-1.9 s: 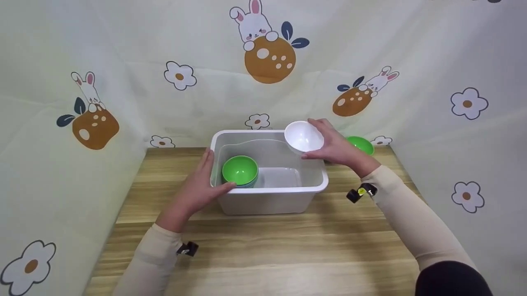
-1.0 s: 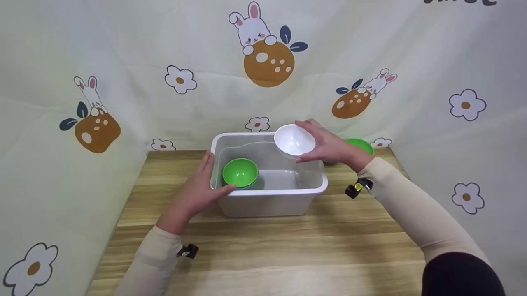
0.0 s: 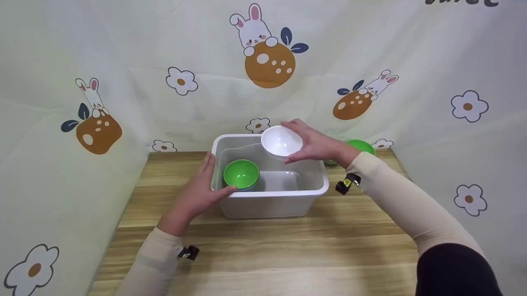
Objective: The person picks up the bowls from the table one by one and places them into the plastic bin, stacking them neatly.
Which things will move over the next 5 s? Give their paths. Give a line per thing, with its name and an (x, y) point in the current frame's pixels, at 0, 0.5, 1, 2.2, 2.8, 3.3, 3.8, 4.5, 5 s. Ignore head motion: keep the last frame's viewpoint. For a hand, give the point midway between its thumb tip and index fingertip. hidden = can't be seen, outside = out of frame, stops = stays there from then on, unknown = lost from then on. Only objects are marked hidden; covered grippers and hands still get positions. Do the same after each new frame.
white bowl: (282, 142) (273, 140) (265, 138) (250, 146) (245, 150) (242, 155) (240, 158) (239, 164) (238, 167)
right hand: (278, 145) (269, 143) (262, 141) (248, 149) (243, 152) (239, 157) (237, 161) (237, 169) (237, 172)

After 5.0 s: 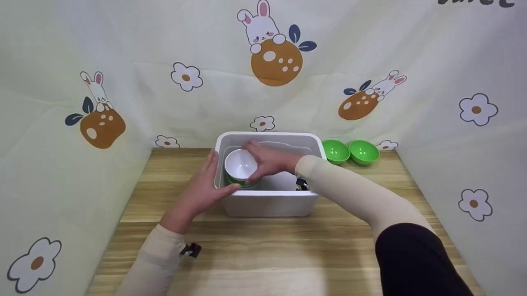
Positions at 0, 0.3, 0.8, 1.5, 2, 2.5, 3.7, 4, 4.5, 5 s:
right hand: (240, 170) (240, 171) (241, 173) (241, 174) (242, 175) (255, 160) (335, 159) (343, 165) (353, 166) (364, 161)

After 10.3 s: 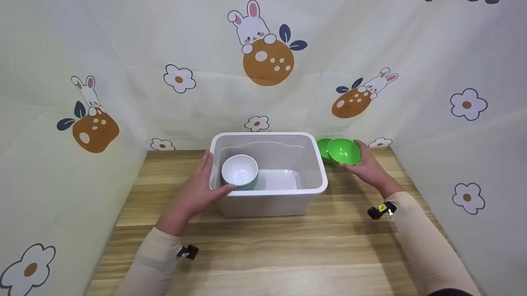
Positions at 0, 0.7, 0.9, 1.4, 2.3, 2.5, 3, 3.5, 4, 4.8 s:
green bowl: (344, 152) (342, 150) (342, 149) (341, 146) (337, 142) (336, 141) (332, 140) (324, 140) (317, 141) (308, 140)
right hand: (345, 155) (343, 153) (342, 152) (342, 149) (337, 144) (336, 143) (331, 143) (323, 142) (316, 142) (308, 144)

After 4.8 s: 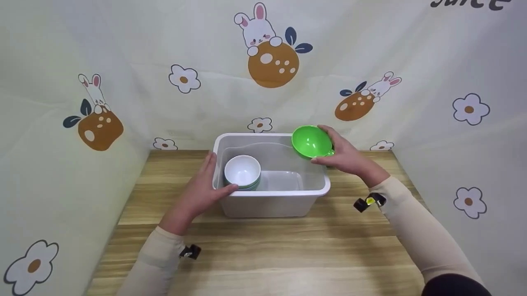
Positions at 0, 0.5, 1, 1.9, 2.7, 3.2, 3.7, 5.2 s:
green bowl: (311, 142) (307, 143) (298, 146) (285, 148) (274, 148) (266, 149) (260, 152) (248, 153)
right hand: (311, 145) (307, 147) (297, 149) (284, 151) (272, 152) (265, 152) (258, 154) (247, 156)

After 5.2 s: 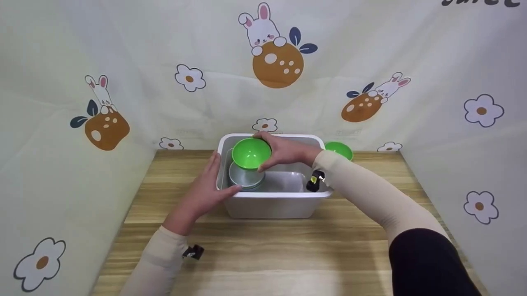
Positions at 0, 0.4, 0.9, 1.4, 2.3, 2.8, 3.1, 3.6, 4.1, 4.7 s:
green bowl: (251, 154) (247, 157) (245, 161) (245, 166) stops
right hand: (251, 157) (247, 161) (245, 165) (245, 169) (244, 172) (245, 173) (247, 169) (265, 142) (315, 130) (343, 136)

